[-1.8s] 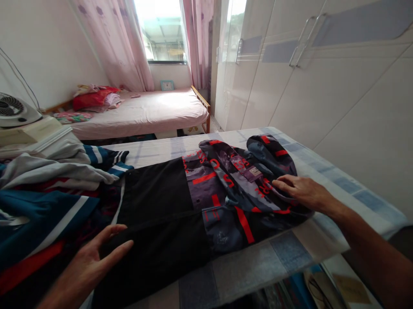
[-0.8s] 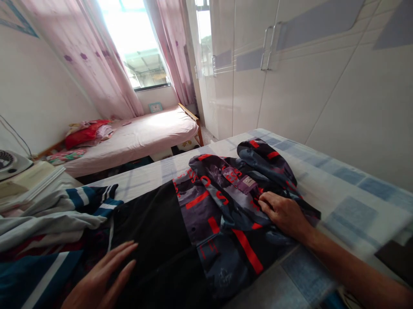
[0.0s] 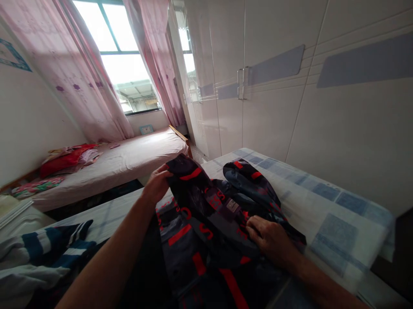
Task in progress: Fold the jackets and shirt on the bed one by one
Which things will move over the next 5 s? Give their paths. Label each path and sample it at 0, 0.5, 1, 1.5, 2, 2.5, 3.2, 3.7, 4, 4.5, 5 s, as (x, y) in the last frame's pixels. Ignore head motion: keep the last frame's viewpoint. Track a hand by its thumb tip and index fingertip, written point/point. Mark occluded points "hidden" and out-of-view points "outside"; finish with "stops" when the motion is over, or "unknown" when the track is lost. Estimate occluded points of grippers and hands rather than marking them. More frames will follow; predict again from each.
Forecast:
black and grey hooded jacket with red lettering: (194, 240) (182, 276) (175, 289) (183, 285) (189, 263) (179, 264) (185, 300) (189, 289) (184, 293) (192, 284) (193, 286)
left hand: (176, 173)/(177, 165) outside outside outside (107, 250)/(113, 233) (81, 259)/(93, 248) outside outside/(132, 282) outside/(135, 282) outside/(123, 271) (127, 271)/(131, 273)
right hand: (248, 227)/(248, 233) (258, 221)/(256, 224) (258, 238)/(254, 240) (237, 289)/(219, 258) (207, 179)/(207, 175) (212, 178)/(210, 174) (225, 195)/(221, 192) (180, 206)/(180, 207) (178, 168)/(178, 164) (239, 222)/(220, 221) (235, 204)/(229, 204)

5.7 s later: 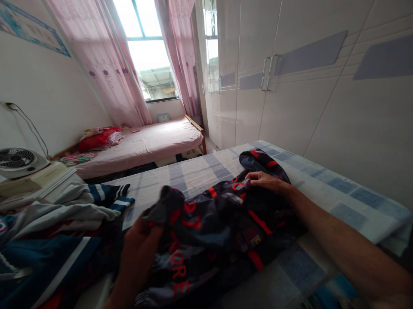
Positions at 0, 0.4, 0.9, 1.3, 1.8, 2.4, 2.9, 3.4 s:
black and grey hooded jacket with red lettering: (213, 233) (212, 233) (206, 237) (208, 239) (214, 235) (211, 232) (206, 237) (205, 243)
left hand: (164, 221)/(166, 216) (131, 251)/(137, 248) unknown
right hand: (248, 185)/(246, 185) (241, 175)/(242, 179) (231, 180)/(229, 181) (232, 208)/(224, 202) (243, 163)/(243, 158) (293, 149)/(286, 145) (257, 219)/(244, 205) (274, 181)/(274, 186)

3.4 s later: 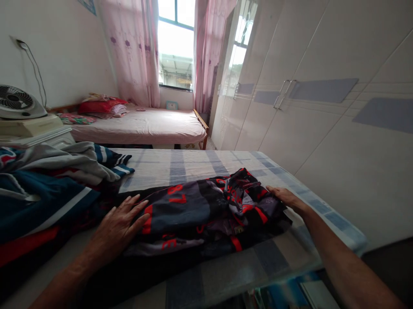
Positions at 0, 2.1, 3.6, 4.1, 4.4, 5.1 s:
black and grey hooded jacket with red lettering: (194, 221) (129, 259) (182, 229) (183, 224) (183, 219) hidden
left hand: (146, 216)/(150, 203) outside/(84, 293) (147, 185)/(146, 185) (149, 190)/(145, 183) (146, 192)/(144, 188) (140, 189)/(141, 190)
right hand: (266, 186)/(264, 192) (185, 184)/(188, 184) (200, 177)/(200, 180) (212, 176)/(210, 185) (204, 188)/(201, 195) (253, 155)/(245, 157)

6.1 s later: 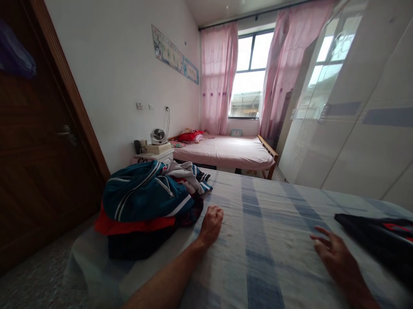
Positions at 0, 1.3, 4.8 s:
teal varsity jacket with grey sleeves: (148, 191) (235, 232) (259, 263)
left hand: (222, 211)/(225, 214) outside/(301, 304) (190, 221)/(184, 216)
right hand: (318, 239)/(313, 223) (304, 244)/(295, 237) (349, 237)/(345, 237)

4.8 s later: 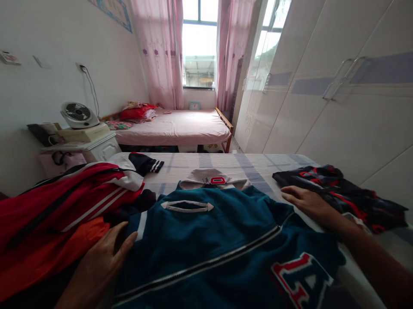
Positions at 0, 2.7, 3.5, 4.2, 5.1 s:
teal varsity jacket with grey sleeves: (216, 245) (211, 229) (211, 227) (210, 223) (206, 202)
left hand: (130, 232)/(125, 225) (145, 238)/(152, 227) (159, 208)/(161, 192) (123, 279)/(134, 265) (140, 207)/(131, 200)
right hand: (283, 193)/(280, 192) (328, 237)/(323, 238) (290, 216)/(289, 207) (310, 227)/(301, 225) (293, 193)/(291, 196)

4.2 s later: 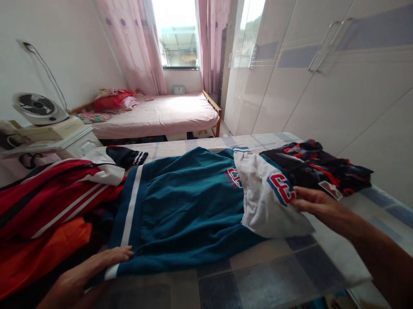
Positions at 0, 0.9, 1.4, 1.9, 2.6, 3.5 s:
teal varsity jacket with grey sleeves: (197, 208) (193, 188) (201, 216) (199, 217) (196, 210) (204, 201)
left hand: (112, 271)/(122, 257) (119, 202)/(110, 196) (112, 253)/(111, 236) unknown
right hand: (289, 199)/(281, 197) (275, 169)/(273, 173) (303, 211)/(297, 203) (289, 194)/(285, 186) (272, 182)/(269, 183) (270, 202)/(265, 204)

